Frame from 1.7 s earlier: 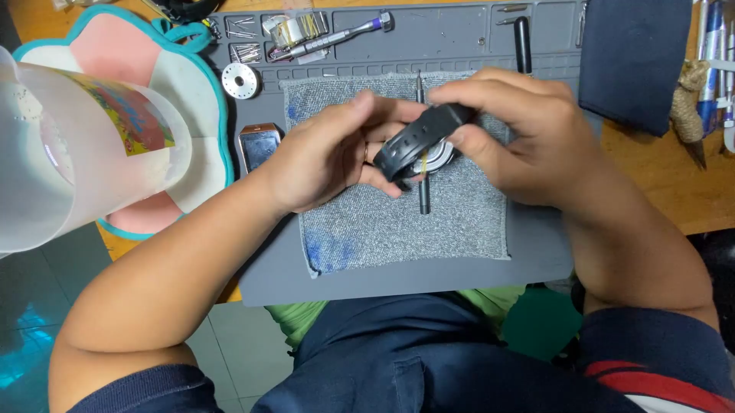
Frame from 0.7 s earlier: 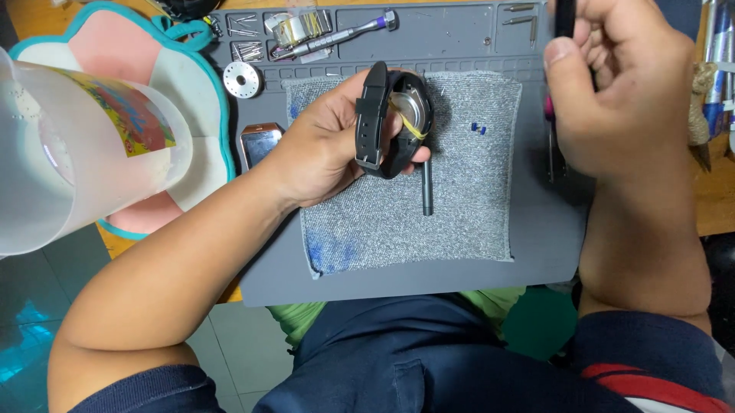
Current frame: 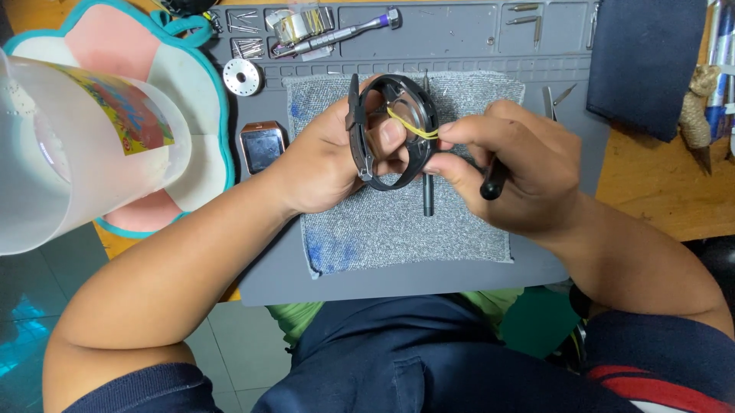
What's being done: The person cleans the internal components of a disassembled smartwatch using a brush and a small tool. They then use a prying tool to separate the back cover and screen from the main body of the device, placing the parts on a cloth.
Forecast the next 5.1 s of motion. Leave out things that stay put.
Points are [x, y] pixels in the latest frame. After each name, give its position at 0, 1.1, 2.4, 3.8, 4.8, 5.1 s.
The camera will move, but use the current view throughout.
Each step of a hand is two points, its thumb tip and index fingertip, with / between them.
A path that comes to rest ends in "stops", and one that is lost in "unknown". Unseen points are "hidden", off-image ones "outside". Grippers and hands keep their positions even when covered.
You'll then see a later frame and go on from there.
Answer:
black wristwatch with yellow rubber band: [396, 131] [398, 142] [408, 157] [411, 163] stops
pink-bristled brush with black handle: [494, 178] [506, 182] [519, 162] [526, 178] [531, 180] [513, 182]
left hand: [402, 128]/[412, 145] [408, 144]/[421, 160] [425, 149]/[429, 129] [421, 150]/[439, 127] stops
right hand: [427, 147]/[447, 139] [432, 167]/[456, 138] [453, 140]/[455, 144] [467, 141]/[459, 148] [471, 140]/[461, 156] [462, 143]/[451, 154]

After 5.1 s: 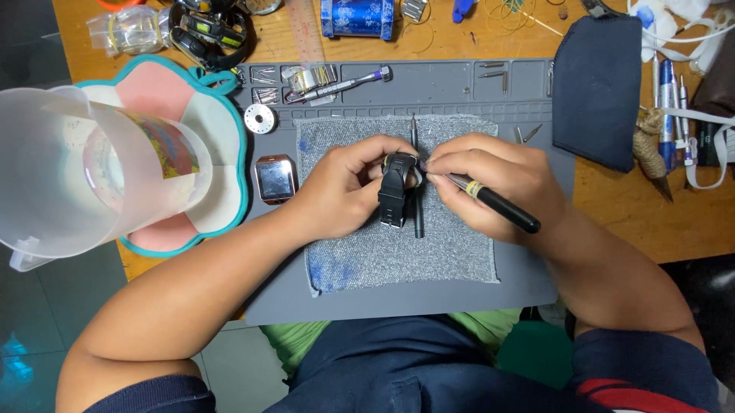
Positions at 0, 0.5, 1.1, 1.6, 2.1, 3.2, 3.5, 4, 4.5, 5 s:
black wristwatch with yellow rubber band: [399, 186] [398, 185] [399, 185] [400, 187] [392, 178] [392, 179] [395, 182] [398, 185] [377, 176] [364, 176]
pink-bristled brush with black handle: [475, 190] [480, 188] [473, 190] [472, 194] [489, 191] [477, 195] [484, 190] [550, 135] [483, 164] [472, 161]
small blue watch button: hidden hidden hidden hidden hidden hidden hidden [464, 156] [453, 167] [441, 177]
left hand: [405, 176]/[423, 156] [406, 172]/[422, 155] [406, 172]/[421, 153] [404, 176]/[419, 158] [404, 168]/[408, 149] [403, 168]/[406, 152] [407, 173]/[409, 156] [394, 183]/[406, 163] [324, 204]/[390, 149] [357, 210]/[382, 107]
right hand: [440, 166]/[431, 174] [446, 165]/[435, 174] [441, 166]/[432, 175] [441, 171]/[433, 179] [435, 168]/[438, 169] [431, 176]/[426, 175] [435, 169]/[437, 170] [499, 112]/[501, 103] [462, 164]/[461, 158] [458, 154]/[457, 165]

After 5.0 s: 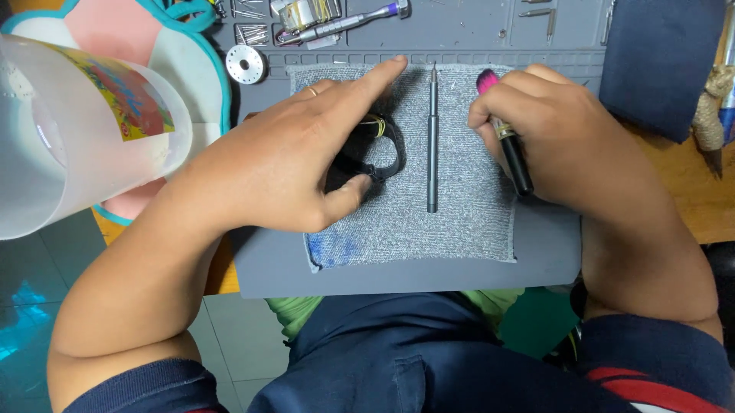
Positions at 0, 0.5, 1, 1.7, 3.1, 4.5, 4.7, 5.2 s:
pink-bristled brush with black handle: [504, 131] [550, 160] [558, 179] [506, 194] [520, 194] [514, 209] [515, 218] [531, 203]
small blue watch button: [469, 153] [455, 166] [437, 159] hidden [440, 159] [442, 180] [441, 184] [457, 161]
left hand: [364, 188]/[399, 58] [453, 178]/[438, 156] [431, 159]/[437, 153] [432, 154]/[433, 152] [431, 161]/[435, 160] [427, 185]/[437, 179] [424, 185]/[431, 184] [373, 188]/[355, 78]
right hand: [487, 121]/[486, 135] [467, 167]/[503, 155] [513, 161]/[509, 116] [454, 164]/[454, 166] [447, 158]/[457, 160] [444, 178]/[451, 166] [444, 192]/[445, 172] [463, 167]/[463, 151]

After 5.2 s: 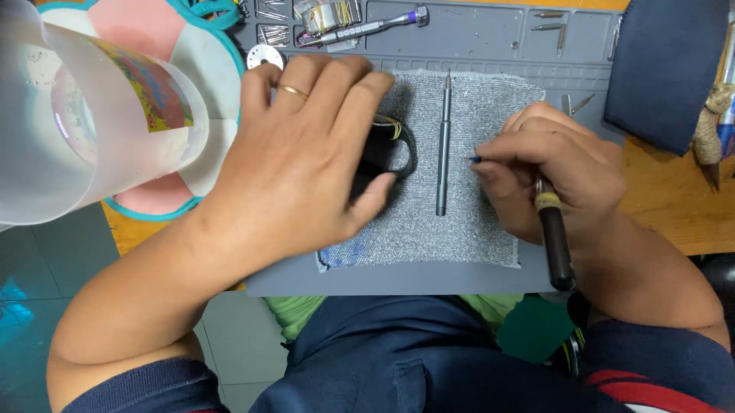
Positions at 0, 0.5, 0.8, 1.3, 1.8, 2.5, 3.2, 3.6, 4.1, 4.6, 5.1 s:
black wristwatch with yellow rubber band: [386, 147] [424, 145] [443, 151] [431, 162] [424, 163] [428, 165] [424, 168] [425, 167] [444, 178] [458, 193] [463, 200]
pink-bristled brush with black handle: [547, 202] [553, 190] [549, 198] [509, 213] [498, 216] [489, 223] [468, 224] [475, 216] [524, 183] [546, 179] [556, 179]
small blue watch button: [475, 159] [483, 147] [477, 154] [448, 164] [443, 163] hidden hidden hidden hidden hidden hidden
left hand: [389, 185]/[380, 76] [409, 139]/[408, 119] [429, 150]/[437, 125] [436, 163]/[442, 136] [431, 166]/[438, 139] [434, 170]/[437, 144] [432, 169]/[438, 145] [436, 166]/[442, 144] [444, 226]/[465, 149] [438, 194]/[459, 157] [441, 199]/[460, 162]
right hand: [481, 165]/[481, 151] [486, 151]/[487, 141] [480, 158]/[485, 144] [460, 166]/[458, 160] [451, 171]/[457, 158] [452, 175]/[457, 168] [456, 175]/[446, 161] [470, 163]/[460, 181] [466, 161]/[473, 148] [474, 170]/[467, 178] [479, 176]/[471, 181]

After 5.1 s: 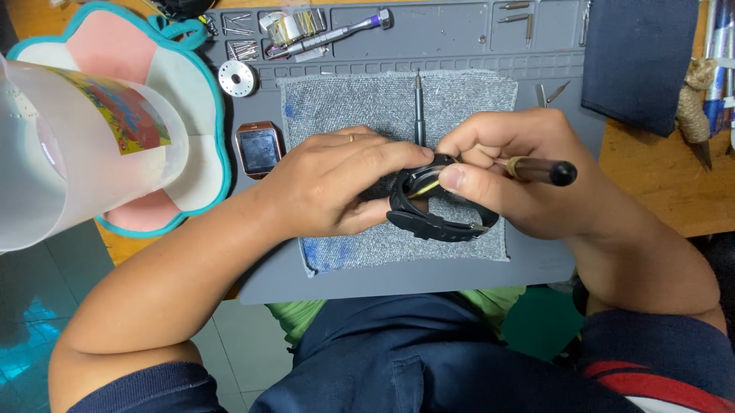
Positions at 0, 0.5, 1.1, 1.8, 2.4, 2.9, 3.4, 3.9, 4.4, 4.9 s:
black wristwatch with yellow rubber band: [436, 195] [393, 156] [386, 167] stops
pink-bristled brush with black handle: [519, 168] [519, 128] [523, 157] [530, 101] [489, 108] [485, 112] [485, 125] [484, 128] [450, 158] [435, 168]
small blue watch button: [475, 128] [475, 128] [444, 148] [412, 123] [396, 100] [391, 105] [392, 109] [382, 111] [373, 113] [379, 108]
left hand: [408, 195]/[423, 158] [352, 150]/[403, 120] [406, 159]/[409, 137] [397, 124]/[392, 128] [384, 95]/[381, 108] [378, 96]/[380, 112] [377, 104]/[384, 111] [380, 112]/[383, 115] [357, 113]/[353, 114] [367, 111]/[361, 109]
right hand: [444, 170]/[439, 176] [522, 139]/[496, 124] [445, 154]/[448, 145] [497, 106]/[452, 100] [416, 96]/[429, 82] [418, 94]/[428, 84] [409, 118]/[420, 105] [408, 118]/[421, 108] [389, 156]/[390, 148] [383, 157]/[385, 154]

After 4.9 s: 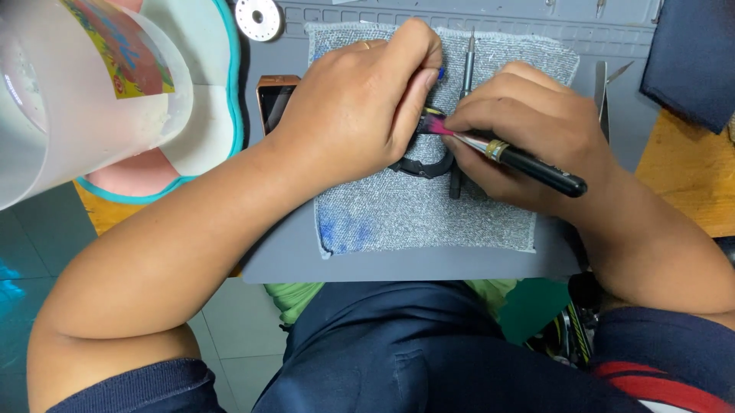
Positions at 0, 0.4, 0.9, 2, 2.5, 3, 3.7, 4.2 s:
black wristwatch with yellow rubber band: [425, 140] [425, 140] [431, 141] [430, 148] [443, 131] [444, 129] [443, 129] [463, 107]
pink-bristled brush with black handle: [497, 150] [500, 159] [536, 131] [520, 136] stops
small blue watch button: [442, 72] [444, 71] [446, 74] [482, 140] [462, 127] [463, 124] hidden hidden
left hand: [430, 74]/[422, 71] [433, 74]/[425, 71] [435, 71]/[428, 72] [476, 130]/[470, 142] [430, 127]/[422, 107] [437, 133]/[430, 106] [444, 129]/[440, 103] [460, 103]/[461, 70]
right hand: [441, 132]/[446, 128] [441, 132]/[450, 127] [498, 110]/[493, 96] [496, 138]/[484, 132] [462, 125]/[469, 121] [464, 119]/[471, 121] [468, 116]/[469, 111] [542, 93]/[539, 32]

